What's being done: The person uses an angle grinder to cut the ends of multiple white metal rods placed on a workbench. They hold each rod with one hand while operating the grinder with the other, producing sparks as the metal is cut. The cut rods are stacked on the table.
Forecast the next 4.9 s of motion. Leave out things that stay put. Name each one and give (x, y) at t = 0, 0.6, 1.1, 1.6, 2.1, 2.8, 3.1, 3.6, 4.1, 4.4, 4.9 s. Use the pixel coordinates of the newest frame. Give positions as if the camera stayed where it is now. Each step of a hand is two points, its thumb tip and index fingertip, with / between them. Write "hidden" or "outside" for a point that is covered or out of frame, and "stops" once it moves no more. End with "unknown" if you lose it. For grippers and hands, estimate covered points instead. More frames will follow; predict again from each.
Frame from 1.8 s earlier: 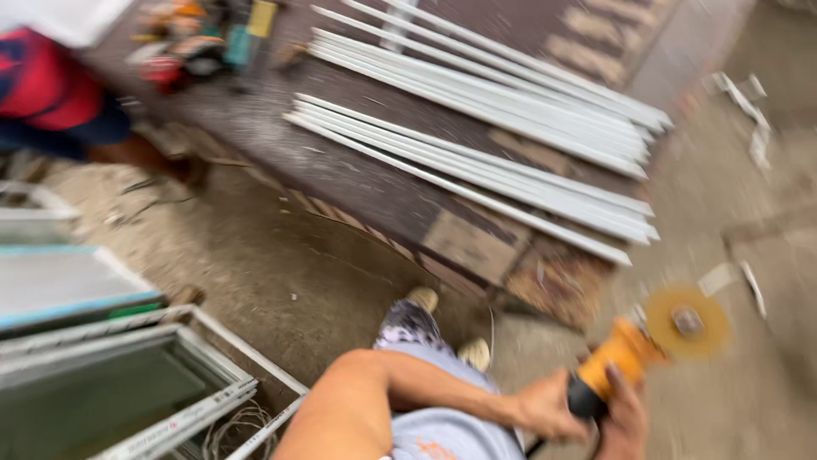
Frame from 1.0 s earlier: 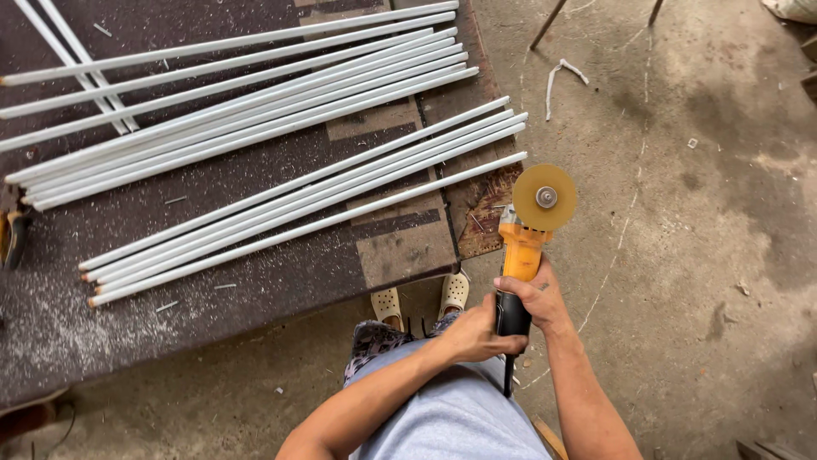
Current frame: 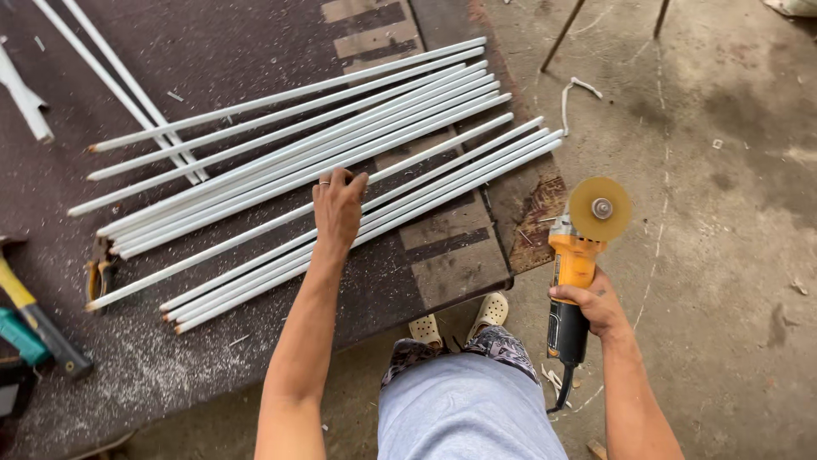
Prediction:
orange and black angle grinder: (576, 264) (577, 275) (576, 277) (579, 274) (581, 281) (582, 284) (586, 286) (654, 291) (686, 253) (691, 226) (672, 241)
white metal rod: (300, 212) (313, 181) stops
white metal rod: (369, 236) (369, 236) (369, 236) (369, 236) (336, 250) (378, 264) (420, 258) (420, 258) (420, 258) (420, 258) (424, 246)
left hand: (356, 183)/(363, 181) (393, 197)/(381, 187) (414, 220)/(394, 190) (390, 220)/(385, 201) (389, 236)/(381, 227) (429, 246)/(418, 241) (497, 310)/(496, 301) (655, 386)/(644, 341) (652, 342)/(629, 307) (645, 311)/(627, 287) (479, 226)/(473, 216)
right hand: (556, 291)/(563, 269) (554, 300)/(564, 273) (554, 301)/(562, 276) (556, 300)/(564, 277) (560, 309)/(567, 282) (562, 313)/(568, 283) (566, 316)/(567, 288) (659, 303)/(640, 268) (689, 257)/(682, 231) (694, 234)/(695, 205) (658, 253)/(654, 229)

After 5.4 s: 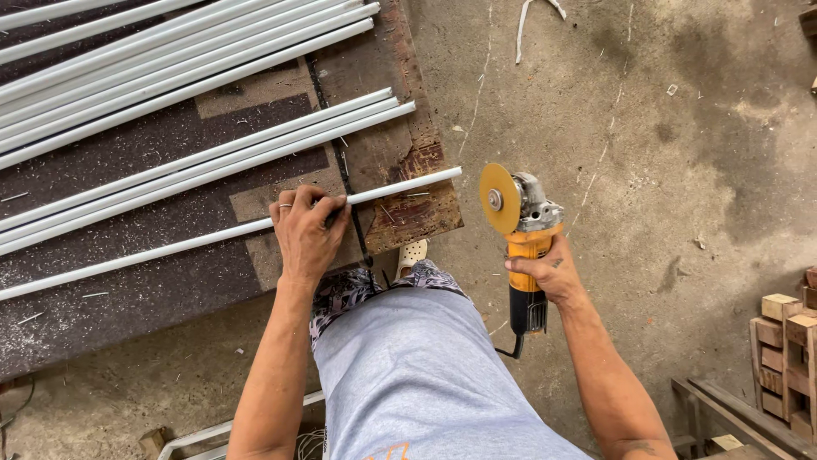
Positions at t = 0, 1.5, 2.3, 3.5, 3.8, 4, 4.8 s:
orange and black angle grinder: (529, 248) (513, 233) (534, 231) (539, 204) stops
white metal rod: (231, 233) (222, 241) (221, 247) (226, 239) stops
left hand: (348, 208)/(341, 201) (352, 209)/(345, 218) (352, 207)/(346, 205) stops
right hand: (509, 264)/(513, 240) (494, 251)/(505, 223) (516, 253)/(532, 218) (541, 234)/(554, 188) (548, 229)/(558, 183) (547, 228)/(555, 181) (545, 229)/(551, 180)

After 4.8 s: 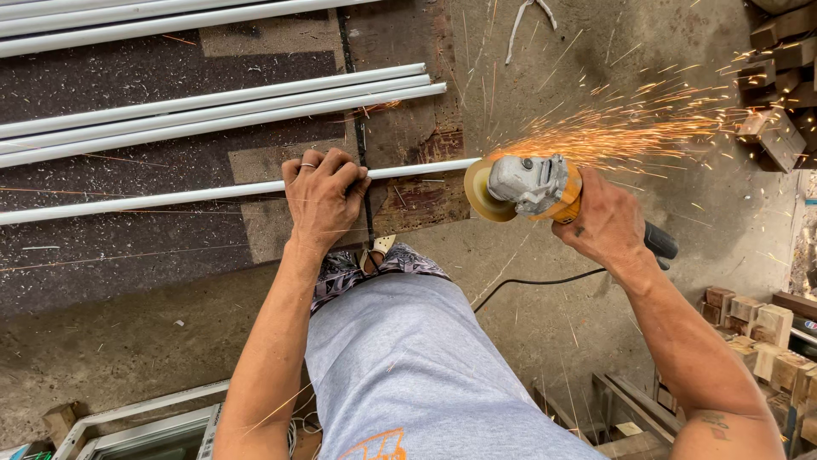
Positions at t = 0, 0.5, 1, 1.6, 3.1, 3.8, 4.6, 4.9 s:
orange and black angle grinder: (557, 193) (537, 194) (574, 197) (550, 204) (551, 184) (545, 200) (558, 194) (571, 185)
white metal rod: (240, 190) (223, 182) (229, 198) (226, 199) (214, 195) (219, 192) (221, 187) (222, 186)
right hand: (558, 222)/(573, 175) (546, 224)/(561, 180) (570, 222)/(597, 185) (548, 225)/(568, 188) (549, 215)/(573, 177) (538, 227)/(567, 193) (554, 223)/(581, 186) (566, 217)/(596, 181)

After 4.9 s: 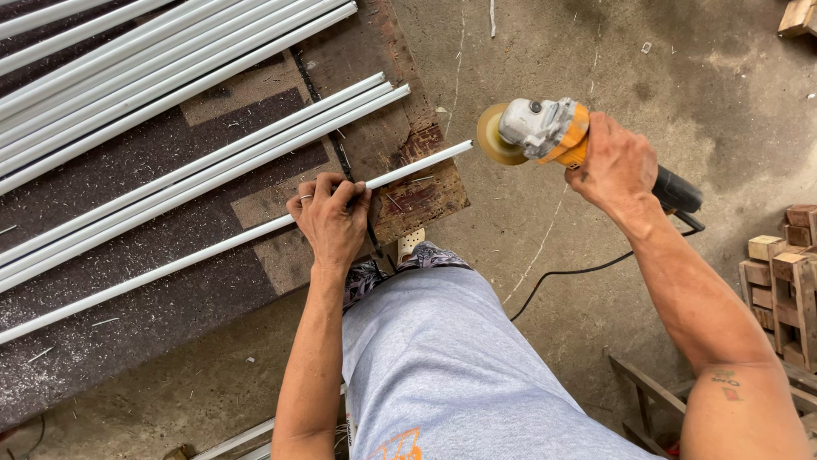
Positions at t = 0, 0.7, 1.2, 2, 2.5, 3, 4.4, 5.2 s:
orange and black angle grinder: (571, 141) (565, 146) (558, 157) (556, 169) (531, 185) (530, 182) (546, 232) (541, 214)
white metal rod: (236, 240) (232, 241) (233, 245) (227, 245) (221, 247) (215, 264) (170, 208) (170, 132)
white metal rod: (204, 188) (204, 188) (204, 188) (204, 188) (204, 188) (204, 188) (204, 188) (188, 234)
left hand: (370, 190)/(361, 194) (369, 190)/(360, 197) (373, 191)/(364, 196) (372, 195)/(360, 199) (369, 198)/(363, 196) (371, 204)/(365, 206) (289, 142)/(296, 134) (311, 184)/(300, 182)
right hand: (575, 174)/(595, 128) (564, 180)/(586, 136) (557, 190)/(581, 142) (550, 208)/(575, 161) (525, 219)/(553, 177) (524, 216)/(548, 171) (524, 247)/(536, 221) (521, 229)/(540, 198)

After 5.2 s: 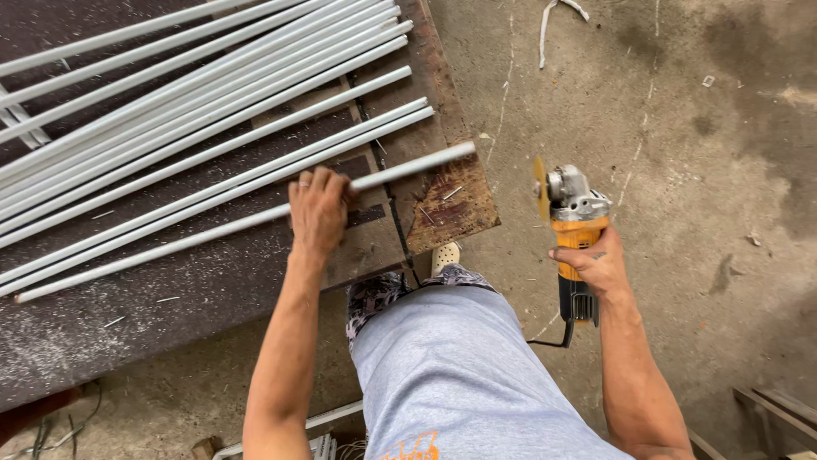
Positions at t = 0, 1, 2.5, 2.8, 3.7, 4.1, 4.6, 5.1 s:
orange and black angle grinder: (576, 236) (550, 228) (548, 230) (551, 226) (583, 205) (578, 198) (582, 191) (585, 186)
white metal rod: (245, 222) (280, 245) (280, 250) (280, 251) (285, 242) (287, 238) (290, 233) (290, 230)
left hand: (355, 187)/(345, 184) (384, 213)/(377, 214) (387, 212)/(381, 219) (388, 212)/(383, 216) (423, 195)/(419, 192) (423, 193)/(420, 192) stops
right hand: (554, 249)/(576, 220) (533, 251)/(544, 215) (530, 249)/(542, 218) (535, 247)/(547, 212) (576, 232)/(596, 186) (575, 224)/(592, 179) (580, 218)/(597, 173) (588, 214)/(602, 168)

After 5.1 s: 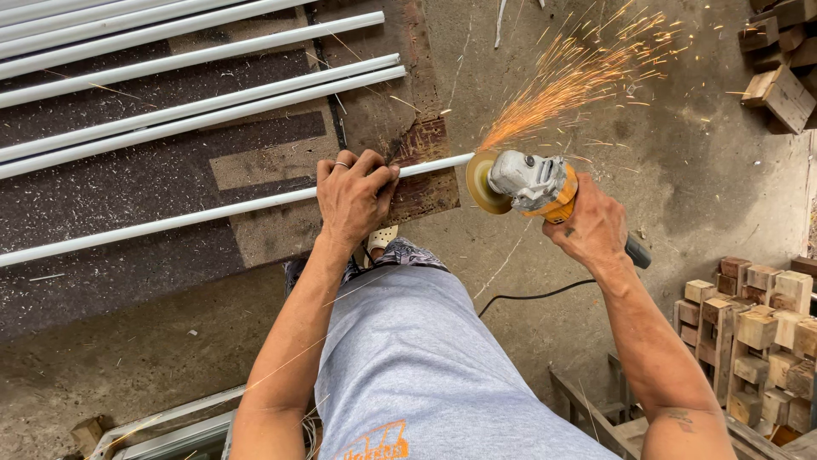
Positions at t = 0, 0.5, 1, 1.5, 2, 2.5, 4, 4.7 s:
orange and black angle grinder: (553, 195) (551, 194) (551, 193) (548, 184) (562, 187) (556, 172) (552, 184) (559, 185)
right hand: (552, 223)/(571, 180) (550, 221)/(572, 180) (552, 221)/(571, 179) (551, 213)/(569, 175) (563, 220)/(582, 175) (559, 206)/(580, 162) (554, 220)/(580, 180) (563, 217)/(584, 177)

